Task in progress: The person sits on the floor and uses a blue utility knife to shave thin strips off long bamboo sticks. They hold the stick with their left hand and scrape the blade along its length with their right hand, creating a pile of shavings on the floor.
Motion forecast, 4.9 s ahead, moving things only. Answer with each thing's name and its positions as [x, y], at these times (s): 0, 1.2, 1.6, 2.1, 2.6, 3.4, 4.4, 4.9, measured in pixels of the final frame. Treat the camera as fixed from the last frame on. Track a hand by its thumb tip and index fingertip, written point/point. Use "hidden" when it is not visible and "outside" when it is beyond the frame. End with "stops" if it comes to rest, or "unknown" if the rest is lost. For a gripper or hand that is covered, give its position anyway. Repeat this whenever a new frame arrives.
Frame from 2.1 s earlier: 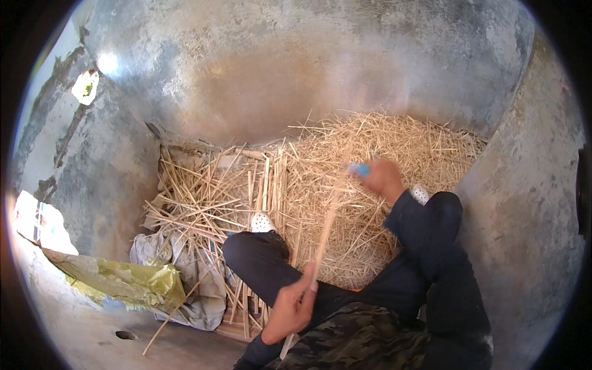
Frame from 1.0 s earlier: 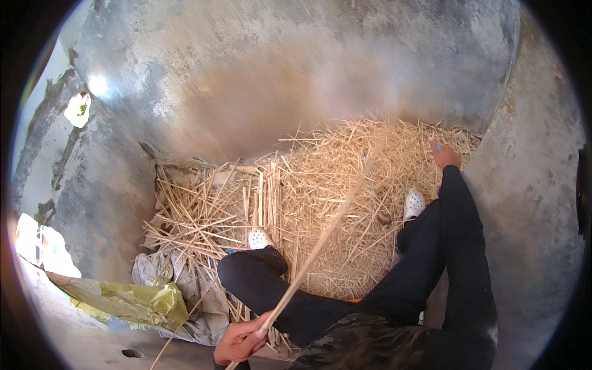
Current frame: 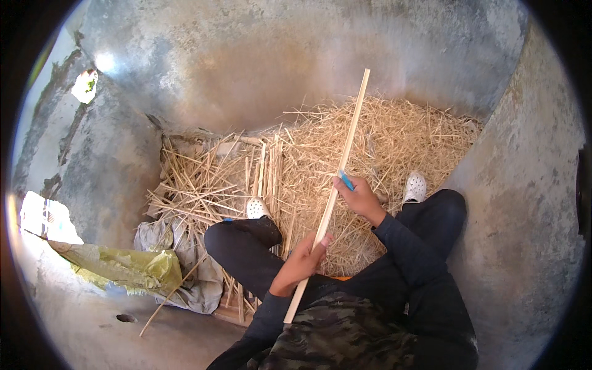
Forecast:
long bamboo strip: [334, 195] [308, 225] [339, 239] [308, 212] [306, 210] [322, 227] [303, 209] [300, 213]
blue utility knife: [347, 181] [325, 221] [385, 138] [327, 212] [322, 208] [389, 127] [329, 189] [318, 215]
left hand: [327, 240]/[331, 239] [305, 270]/[301, 267] [316, 300]/[318, 291] [305, 268]/[303, 247] [301, 266]/[297, 244] [281, 303]/[286, 282] [295, 252]/[301, 239] [293, 259]/[295, 243]
right hand: [334, 182]/[341, 193] [313, 227]/[335, 216] [370, 133]/[387, 149] [316, 220]/[334, 214] [311, 224]/[335, 207] [377, 124]/[398, 139] [310, 217]/[333, 209] [306, 233]/[333, 215]

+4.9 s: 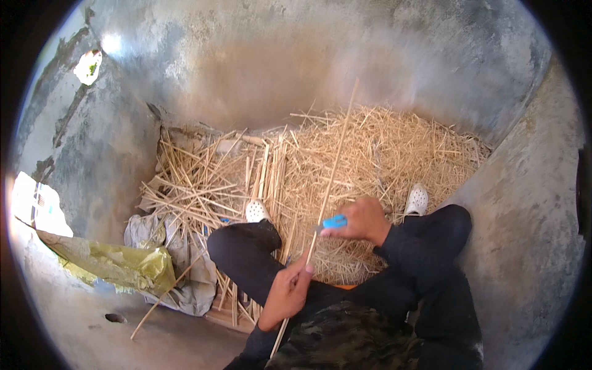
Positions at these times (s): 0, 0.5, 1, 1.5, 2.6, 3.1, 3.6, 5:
long bamboo strip: [320, 220] [320, 219] [321, 224] [329, 232] [326, 223] [318, 222] [319, 221] [330, 225]
blue utility knife: [335, 223] [333, 234] [341, 203] [364, 170] [352, 194] [335, 223] [342, 191] [350, 212]
left hand: [311, 267]/[311, 250] [311, 267]/[308, 251] [310, 280]/[307, 255] [308, 288]/[308, 264] [307, 272]/[319, 259] [308, 282]/[311, 263] [310, 287]/[315, 268] [321, 280]/[326, 285]
right hand: [322, 241]/[348, 224] [329, 224]/[349, 218] [330, 216]/[351, 211] [350, 178]/[369, 188] [334, 215]/[356, 212] [321, 241]/[348, 227] [329, 205]/[354, 198] [342, 218]/[358, 218]

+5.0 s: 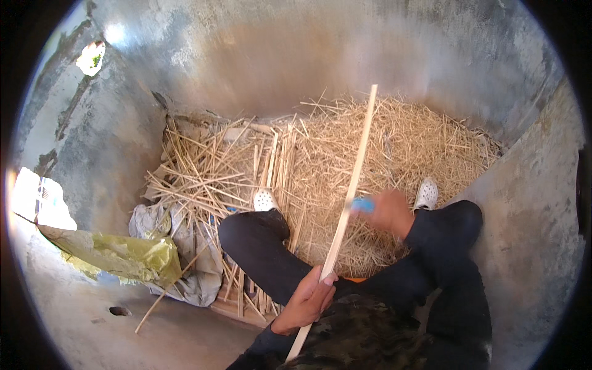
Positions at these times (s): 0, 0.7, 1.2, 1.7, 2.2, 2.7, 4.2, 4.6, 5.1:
long bamboo strip: [344, 218] [346, 218] [337, 223] [344, 214] [362, 210] [339, 195] [353, 207] [371, 217] [335, 199]
blue utility knife: [363, 204] [348, 255] [361, 203] [360, 209] [412, 115] [367, 194] [391, 123] [440, 99] [347, 234]
left hand: [334, 275]/[339, 280] [328, 274]/[336, 281] [333, 277]/[333, 283] [336, 283]/[335, 288] [331, 297]/[329, 302] [322, 255]/[330, 263] [334, 281]/[337, 289] [327, 296]/[327, 303] [335, 257]/[336, 261]
right hand: [355, 210]/[370, 210] [341, 253]/[363, 242] [346, 220]/[366, 216] [351, 214]/[370, 207] [406, 110]/[422, 127] [359, 193]/[370, 198] [375, 126]/[394, 134] [432, 89]/[440, 110] [341, 232]/[361, 224]

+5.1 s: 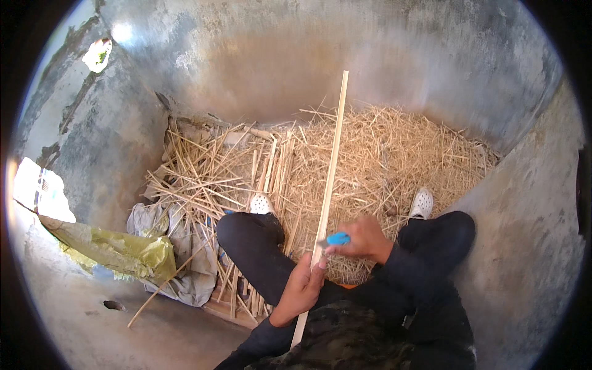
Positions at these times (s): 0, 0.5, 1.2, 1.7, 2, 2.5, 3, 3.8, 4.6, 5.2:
long bamboo strip: [327, 205] [328, 206] [339, 219] [332, 223] [363, 235] [343, 213] [337, 215] [355, 220] [350, 207] [336, 216]
blue utility knife: [338, 240] [343, 221] [371, 170] [375, 163] [368, 189] [351, 239] [363, 201] [411, 122] [379, 205] [361, 204]
left hand: [324, 262]/[325, 265] [327, 261]/[325, 263] [326, 277]/[324, 279] [312, 295]/[310, 298] [308, 315]/[308, 319] [317, 270]/[325, 281] [322, 283]/[324, 289] [324, 297]/[327, 301] [329, 280]/[336, 282] [320, 291]/[321, 295]
right hand: [331, 237]/[353, 231] [330, 236]/[357, 217] [359, 174]/[378, 185] [370, 156]/[387, 167] [428, 117]/[432, 134] [343, 241]/[360, 235] [343, 223]/[362, 217] [401, 118]/[416, 134] [360, 218]/[375, 219] [340, 232]/[366, 220]

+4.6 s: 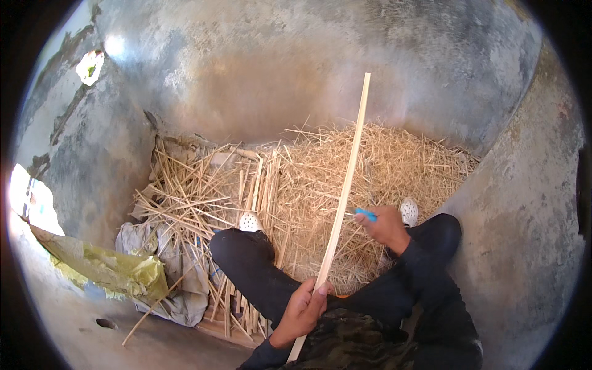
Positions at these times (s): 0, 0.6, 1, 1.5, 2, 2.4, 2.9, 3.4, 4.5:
long bamboo strip: [339, 217] [327, 227] [333, 228] [380, 244] [357, 224] [338, 232] [324, 227] [327, 236] [328, 243]
blue utility knife: [366, 215] [349, 215] [350, 216] [369, 198] [386, 180] [373, 229] [338, 252] [347, 214] [354, 207]
left hand: [324, 287]/[331, 289] [317, 298]/[318, 303] [321, 298]/[320, 300] [326, 321]/[324, 325] [332, 282]/[335, 281] [329, 275]/[337, 267] [321, 275]/[325, 261] [320, 281]/[322, 267] [324, 283]/[326, 268]
right hand: [349, 228]/[363, 228] [331, 242]/[355, 230] [340, 224]/[363, 213] [428, 130]/[432, 148] [374, 179]/[370, 195] [375, 231]/[374, 228] [332, 261]/[346, 248] [330, 241]/[351, 235] [340, 225]/[364, 226]

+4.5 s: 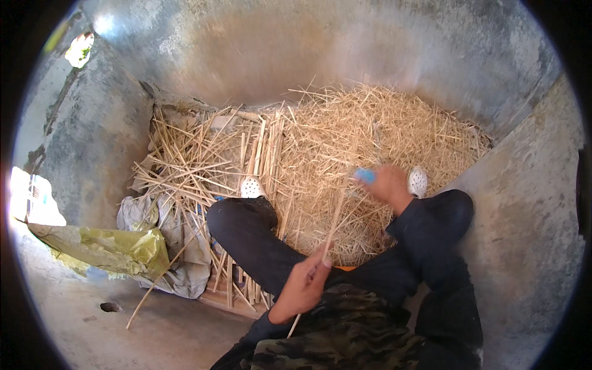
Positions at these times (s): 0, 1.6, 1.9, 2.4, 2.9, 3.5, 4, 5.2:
long bamboo strip: [337, 215] [324, 199] [332, 207] [328, 206] [358, 211] [331, 211] [321, 205] [327, 217]
blue utility knife: [365, 175] [352, 204] [349, 205] [352, 174] [384, 137] [353, 221] [338, 220] [336, 227]
left hand: [331, 259]/[334, 242] [314, 247]/[327, 239] [319, 257]/[332, 246] [323, 262]/[328, 245] [337, 276]/[340, 259] [321, 259]/[321, 242] [314, 260]/[310, 239] [314, 272]/[311, 253]
right hand: [349, 194]/[374, 195] [339, 211]/[362, 210] [333, 216]/[359, 212] [336, 197]/[360, 189] [374, 135]/[394, 149] [348, 215]/[361, 213] [327, 235]/[354, 219] [327, 239]/[356, 222]

